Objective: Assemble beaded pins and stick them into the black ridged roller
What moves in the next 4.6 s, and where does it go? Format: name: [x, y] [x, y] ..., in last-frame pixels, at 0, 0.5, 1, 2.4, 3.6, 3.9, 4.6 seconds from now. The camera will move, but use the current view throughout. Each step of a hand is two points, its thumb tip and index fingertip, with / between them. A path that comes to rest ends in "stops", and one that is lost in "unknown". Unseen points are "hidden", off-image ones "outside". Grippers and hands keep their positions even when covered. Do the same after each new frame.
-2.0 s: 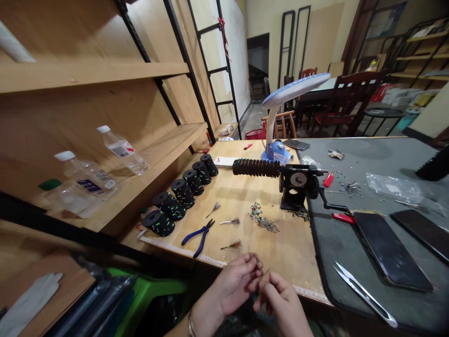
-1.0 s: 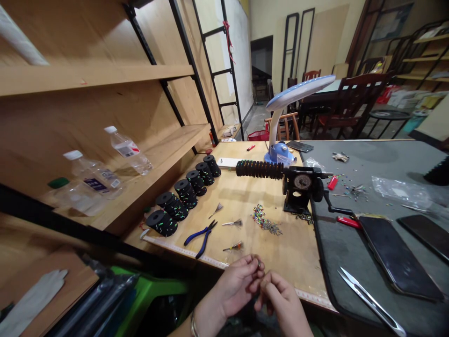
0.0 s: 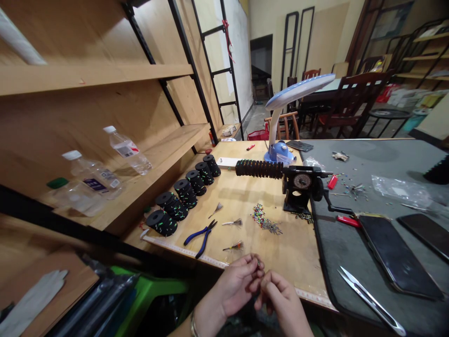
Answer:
small bunch of dark metal pins: [260, 267] [260, 267] [262, 269] [265, 254] [275, 255] stops
left hand: [260, 259]/[258, 261] [260, 260]/[258, 261] [262, 263]/[260, 267] [221, 235]/[217, 239] [247, 298]/[252, 310] [249, 291]/[249, 304] [248, 281]/[249, 291]
right hand: [258, 278]/[258, 292] [258, 279]/[259, 292] [260, 272]/[259, 287] [266, 251]/[264, 257] [249, 312]/[245, 303] unknown

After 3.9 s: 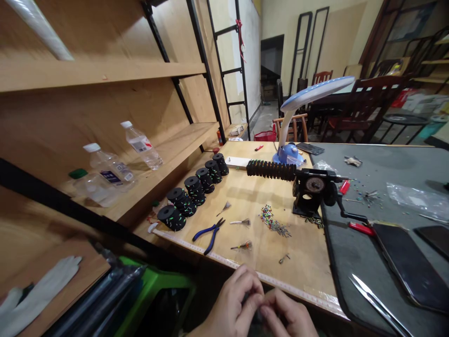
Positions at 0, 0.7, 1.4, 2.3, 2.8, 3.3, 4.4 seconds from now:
pin bundle with white stem: [242, 222] [242, 222] [244, 219] [263, 317] [264, 315] [265, 307] [260, 302]
left hand: [260, 291]/[259, 304] [258, 281]/[260, 292] [241, 219]/[248, 219] [273, 302]/[261, 304] [276, 303]/[266, 309] [277, 303]/[268, 308] [272, 299]/[266, 305]

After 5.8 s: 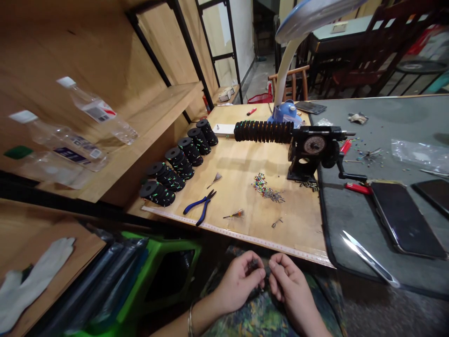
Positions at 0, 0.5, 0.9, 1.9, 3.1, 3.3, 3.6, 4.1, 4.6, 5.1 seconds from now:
pin bundle with white stem: [258, 271] [258, 274] [256, 270] [238, 262] [251, 275] [251, 275] [251, 276] [250, 271] [250, 272] [251, 275]
left hand: [268, 270]/[262, 272] [264, 274]/[263, 273] [265, 271]/[264, 273] [249, 250]/[244, 256] [262, 264]/[254, 267] [261, 265]/[254, 268] [262, 266]/[257, 268] [257, 268]/[265, 270] [260, 268]/[266, 273] [261, 269]/[259, 271]
right hand: [270, 258]/[270, 268] [270, 259]/[271, 268] [267, 263]/[266, 269] [269, 269]/[272, 278] [265, 272]/[266, 281] [265, 272]/[265, 280] [263, 271]/[263, 279] [262, 268]/[261, 262] [261, 262]/[260, 265] [268, 258]/[268, 263]

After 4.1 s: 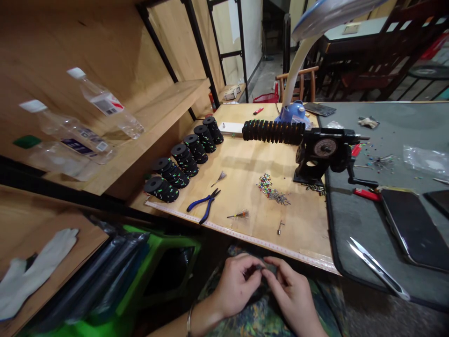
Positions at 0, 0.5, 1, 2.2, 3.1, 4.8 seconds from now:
pin bundle with white stem: [252, 272] [252, 274] [253, 277] [253, 272] [239, 264] [240, 200]
left hand: [260, 270]/[268, 273] [263, 271]/[270, 276] [264, 272]/[262, 273] [266, 272]/[266, 276] [250, 247]/[254, 248] [223, 178]/[223, 175]
right hand: [265, 270]/[264, 264] [265, 264]/[263, 268] [272, 261]/[271, 266] [268, 265]/[266, 271] [278, 262]/[281, 275] unknown

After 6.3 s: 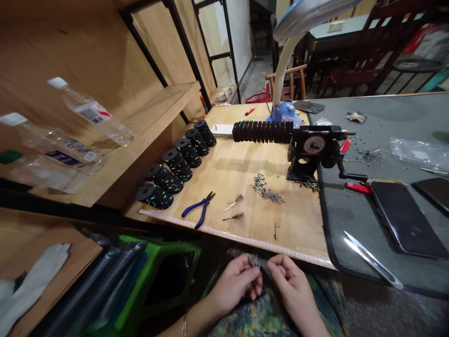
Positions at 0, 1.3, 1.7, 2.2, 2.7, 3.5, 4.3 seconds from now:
pin bundle with dark stem: [254, 263] [249, 256] [249, 257] [253, 262] [256, 266] [245, 267] [217, 251]
left hand: [263, 266]/[259, 270] [261, 259]/[255, 263] [261, 260]/[256, 264] [266, 263]/[258, 271] [270, 267]/[260, 274] [263, 270]/[261, 274] [232, 255]/[230, 258]
right hand: [268, 261]/[270, 271] [262, 267]/[267, 281] [261, 266]/[267, 279] [263, 263]/[264, 273] [265, 260]/[268, 269] [260, 266]/[260, 269] [274, 234]/[276, 241]

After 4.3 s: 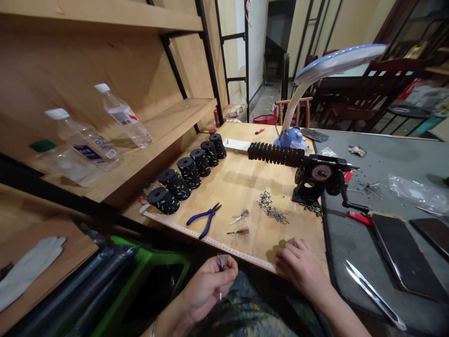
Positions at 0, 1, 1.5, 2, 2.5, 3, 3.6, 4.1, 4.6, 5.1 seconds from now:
silver thread snips: [374, 295] [374, 295] [374, 295] [374, 295] [374, 295] [374, 295] [366, 283] [332, 321] [316, 324] [322, 325]
pin bundle with dark stem: [222, 265] [233, 257] [225, 199] [225, 203] stops
left hand: [239, 271]/[233, 275] [248, 264]/[246, 267] [227, 202]/[228, 204] [246, 253]/[245, 251] [285, 268]/[283, 262] [293, 267]/[288, 274] [282, 269]/[280, 279] [287, 278]/[288, 290] [288, 286]/[290, 296] [297, 297]/[296, 309]
right hand: [277, 255]/[278, 262] [253, 270]/[250, 278] [260, 255]/[262, 268] [258, 256]/[256, 262] [300, 255]/[273, 242] [303, 257]/[273, 243] [366, 290]/[364, 291] [327, 308]/[315, 307] [318, 304]/[295, 319] [325, 306]/[301, 319]

